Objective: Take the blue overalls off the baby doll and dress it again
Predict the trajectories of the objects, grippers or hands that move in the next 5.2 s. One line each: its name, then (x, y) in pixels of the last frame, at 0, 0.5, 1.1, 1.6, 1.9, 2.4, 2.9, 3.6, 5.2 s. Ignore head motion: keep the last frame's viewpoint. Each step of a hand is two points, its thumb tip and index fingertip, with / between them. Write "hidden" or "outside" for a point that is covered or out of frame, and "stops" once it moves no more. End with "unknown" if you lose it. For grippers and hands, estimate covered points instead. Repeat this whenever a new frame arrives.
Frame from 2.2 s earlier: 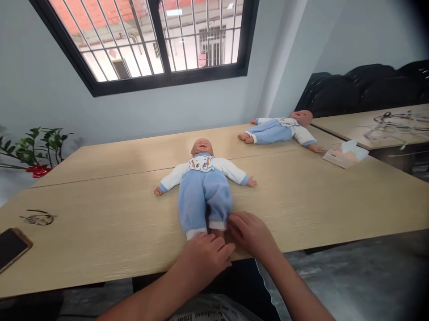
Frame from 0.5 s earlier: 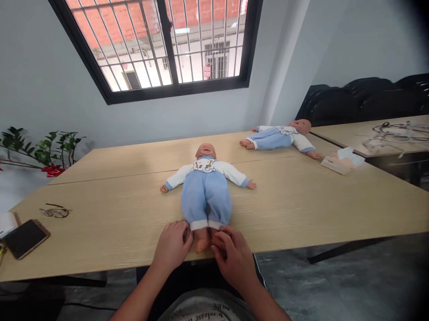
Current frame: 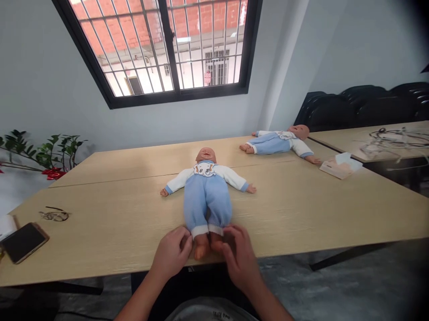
left hand: (189, 237)/(187, 243) (190, 180)/(191, 178) (188, 182)/(189, 183) unknown
right hand: (226, 241)/(224, 229) (226, 184)/(224, 182) (226, 183)/(225, 183) (239, 183)/(240, 175) (239, 184)/(241, 176) (231, 181)/(232, 171) (223, 183)/(221, 177) (209, 205)/(205, 203) (212, 200)/(218, 177)

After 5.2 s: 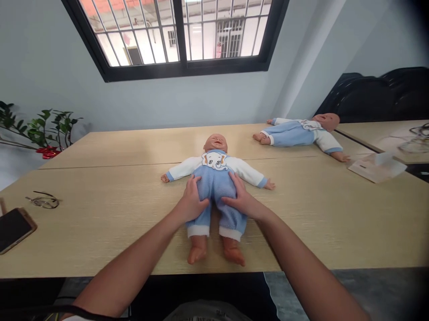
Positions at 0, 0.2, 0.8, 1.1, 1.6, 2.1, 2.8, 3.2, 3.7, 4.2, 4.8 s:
left hand: (208, 198)/(202, 177) (210, 193)/(201, 175) (189, 171)/(199, 173) (190, 173)/(197, 172) (189, 168)/(201, 170) (199, 173)/(199, 170) (202, 175)/(203, 172) (200, 175)/(201, 172) (194, 173)/(200, 170) (203, 178)/(201, 175) (199, 175)/(199, 173)
right hand: (221, 199)/(229, 172) (222, 198)/(229, 172) (238, 179)/(234, 174) (238, 179)/(233, 173) (238, 174)/(233, 172) (238, 175)/(233, 172) (234, 175)/(227, 170) stops

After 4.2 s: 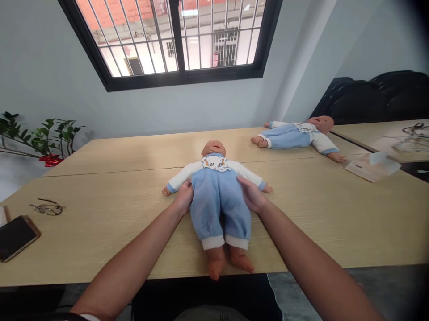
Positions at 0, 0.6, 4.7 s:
baby doll in blue overalls: (217, 191) (216, 191) (208, 192)
left hand: (203, 181)/(201, 178) (199, 178)/(199, 176) (243, 260)/(232, 238)

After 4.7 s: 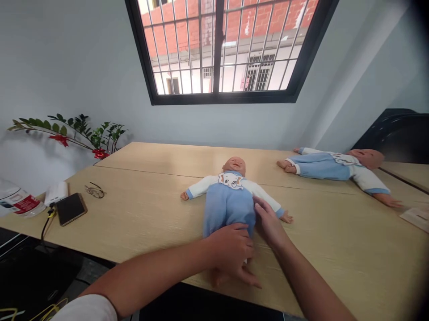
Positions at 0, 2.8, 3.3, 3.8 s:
baby doll in blue overalls: (230, 207) (149, 146) stops
left hand: (256, 289)/(246, 261) (172, 157)/(169, 157) (194, 178)/(187, 182) (196, 179)/(189, 182)
right hand: (255, 203)/(251, 196) (240, 206)/(239, 214) (309, 176)/(312, 177) unknown

